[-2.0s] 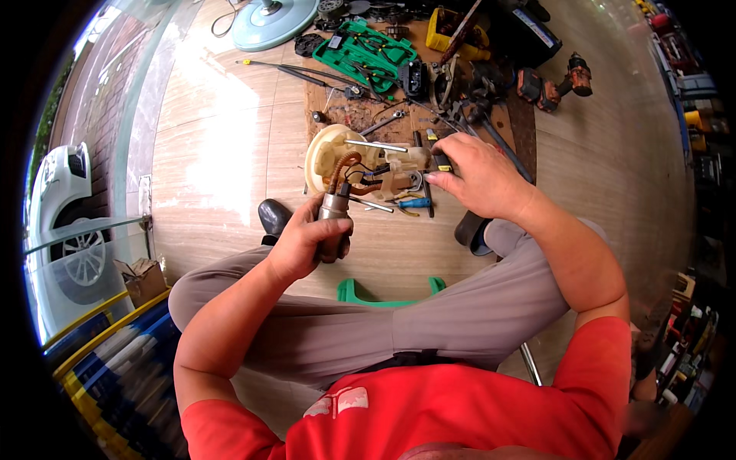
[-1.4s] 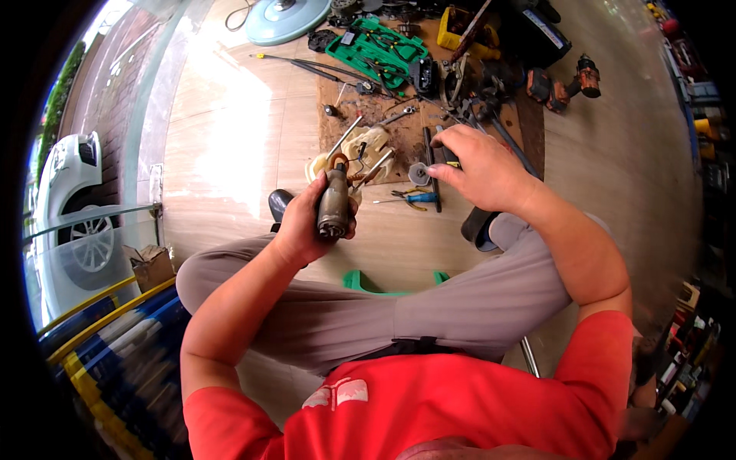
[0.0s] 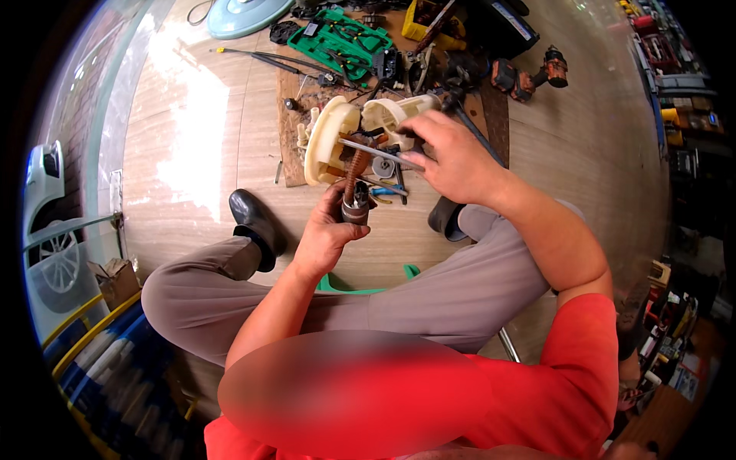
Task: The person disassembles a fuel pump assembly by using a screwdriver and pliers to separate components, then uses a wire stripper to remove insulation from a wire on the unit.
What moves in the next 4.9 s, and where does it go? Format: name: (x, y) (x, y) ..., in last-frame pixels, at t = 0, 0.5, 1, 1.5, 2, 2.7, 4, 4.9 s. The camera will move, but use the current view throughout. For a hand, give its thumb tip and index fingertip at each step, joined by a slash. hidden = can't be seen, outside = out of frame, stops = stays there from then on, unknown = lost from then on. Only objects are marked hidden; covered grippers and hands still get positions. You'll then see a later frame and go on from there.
cream plastic fuel pump assembly with metal motor: (359, 147) (371, 155) (366, 148) (352, 158) (358, 165) (362, 168) (384, 200) (382, 201)
left hand: (366, 231)/(360, 184) (366, 240)/(372, 199) (366, 225)/(362, 183) (359, 221)/(356, 193) (357, 222)/(356, 196) (380, 236)/(385, 207) (387, 265)/(399, 240) (384, 252)/(403, 233)
right hand: (407, 160)/(405, 128) (429, 172)/(412, 94) (426, 164)/(402, 99) (412, 173)/(390, 120) (414, 173)/(399, 126) (419, 187)/(389, 127) (433, 207)/(384, 157) (434, 207)/(385, 155)

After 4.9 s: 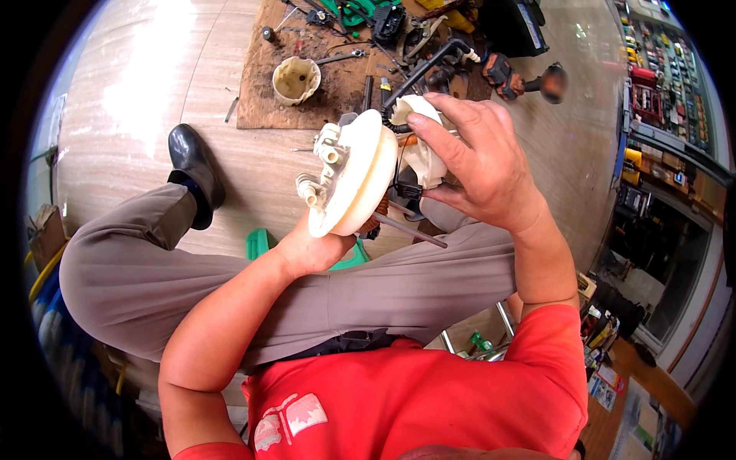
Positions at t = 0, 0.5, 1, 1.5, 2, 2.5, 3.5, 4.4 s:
cream plastic fuel pump assembly with metal motor: (370, 170) (371, 160) (370, 155) (366, 157) (360, 133) (379, 121) (374, 132) (362, 148)
left hand: (352, 228)/(379, 211) (366, 237)/(380, 197) (362, 236)/(374, 196) (348, 236)/(365, 201) (365, 210)/(362, 182) (340, 172)/(353, 158) (363, 195)/(369, 171) (383, 233)/(370, 198)
right hand: (432, 193)/(410, 121) (427, 185)/(406, 114) (425, 184)/(403, 114) (425, 184)/(404, 114) (422, 170)/(426, 97) (431, 166)/(447, 91) (428, 166)/(438, 96) (422, 177)/(425, 100)

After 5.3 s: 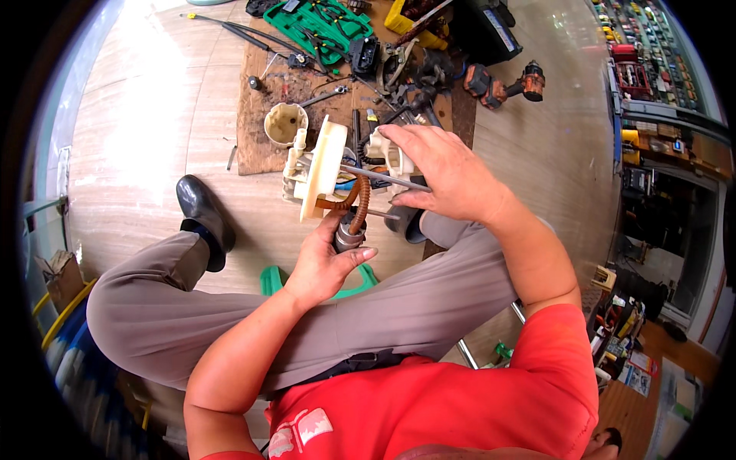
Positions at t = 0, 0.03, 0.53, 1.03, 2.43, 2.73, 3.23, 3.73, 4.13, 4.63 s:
cream plastic fuel pump assembly with metal motor: (345, 175) (344, 174) (335, 169) (335, 174) (327, 171) (326, 181) (329, 189) (331, 192) (326, 188) (329, 183)
left hand: (371, 253)/(358, 215) (371, 252)/(357, 213) (360, 239)/(348, 211) (361, 243)/(349, 215) (355, 245)/(351, 214) (354, 246)/(349, 216) (358, 247)/(354, 221) (368, 254)/(361, 220) (361, 235)/(354, 206) (361, 250)/(361, 217)
right hand: (407, 198)/(387, 128) (408, 197)/(388, 127) (402, 191)/(390, 117) (397, 192)/(381, 127) (382, 219)/(359, 189) (377, 232)/(357, 207) (373, 248)/(357, 224) (371, 256)/(355, 227) (375, 245)/(362, 219) (418, 196)/(417, 173)

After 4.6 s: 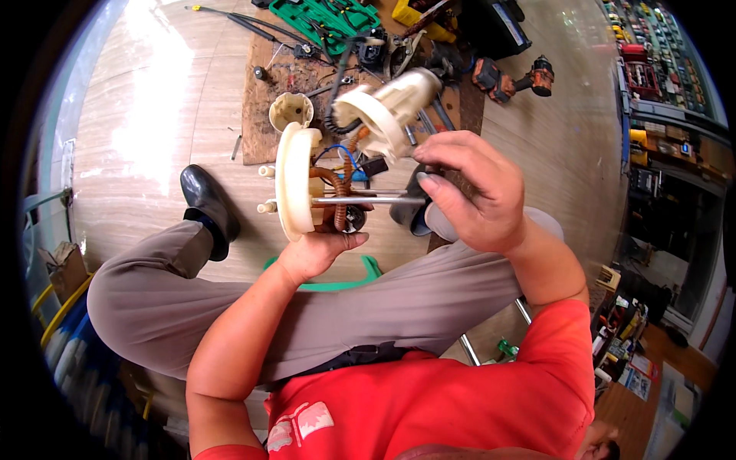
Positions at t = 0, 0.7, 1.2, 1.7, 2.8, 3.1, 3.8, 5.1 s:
cream plastic fuel pump assembly with metal motor: (333, 172) (346, 172) (353, 176) (347, 188) (360, 195) (372, 196) (339, 176) (363, 187)
left hand: (365, 240)/(364, 208) (370, 249)/(378, 217) (376, 254)/(382, 223) (380, 249)/(373, 214) (379, 288)/(390, 260) (370, 295)/(383, 274) (365, 253)/(369, 220) (340, 197)/(380, 208)
right hand: (422, 186)/(421, 162) (403, 228)/(383, 203) (401, 209)/(386, 190) (394, 277)/(376, 243) (391, 290)/(374, 245) (386, 271)/(387, 249) (384, 207)/(385, 188) (401, 156)/(408, 156)

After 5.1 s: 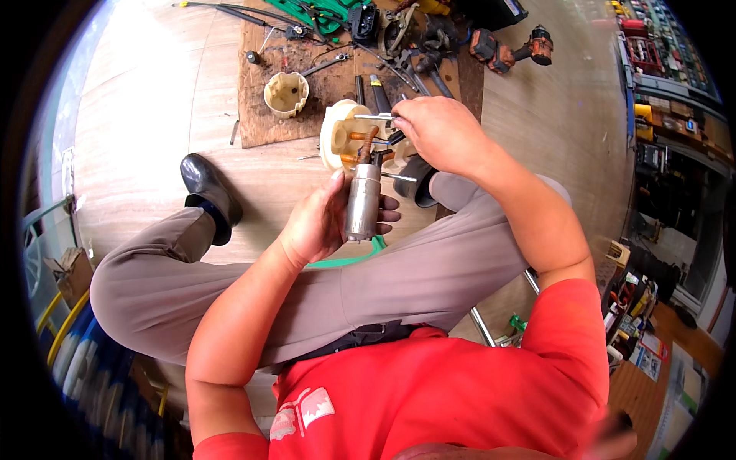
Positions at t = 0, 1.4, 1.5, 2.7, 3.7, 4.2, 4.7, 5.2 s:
cream plastic fuel pump assembly with metal motor: (361, 155) (337, 173) (342, 180) (364, 208) (363, 207) (362, 207) (360, 205) (358, 202)
left hand: (337, 166)/(380, 176) (326, 161)/(364, 172) (328, 163)/(367, 177) (348, 198)/(375, 219) (348, 199)/(375, 217) (349, 199)/(375, 219) (347, 194)/(373, 213) (345, 186)/(371, 210)
right hand: (398, 122)/(406, 122) (349, 209)/(333, 158) (348, 210)/(335, 159) (377, 235)/(355, 197) (376, 234)/(354, 195) (373, 235)/(360, 200) (372, 232)/(355, 195) (373, 230)/(351, 192)

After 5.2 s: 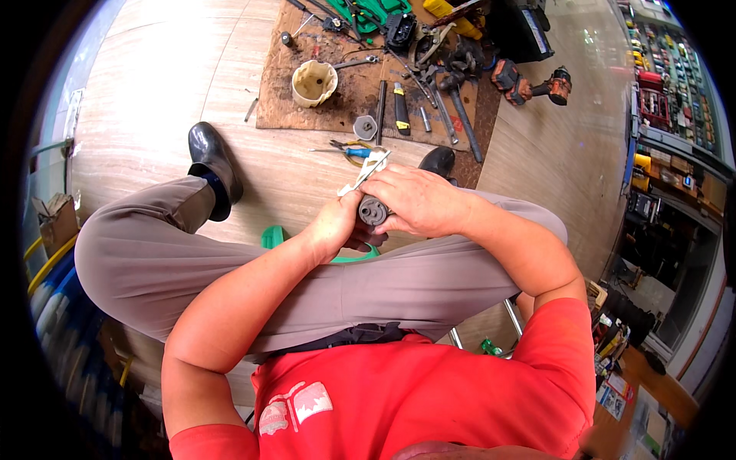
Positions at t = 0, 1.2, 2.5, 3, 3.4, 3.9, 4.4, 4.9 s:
cream plastic fuel pump assembly with metal motor: (370, 202) (375, 204) (342, 117) (371, 126) (370, 127) (364, 128) (368, 132) (366, 134)
left hand: (360, 185)/(379, 213) (360, 194)/(379, 221) (373, 173)/(366, 149) (388, 204)/(383, 163) (393, 207)/(381, 163) (386, 206)/(381, 164) (384, 206)/(384, 171) (381, 208)/(384, 174)
right hand: (381, 233)/(368, 191) (381, 235)/(369, 195) (407, 153)/(402, 135) (393, 155)/(388, 152) (391, 139)/(386, 149) (387, 148)/(383, 158) (390, 149)/(387, 167) (391, 147)/(384, 165)

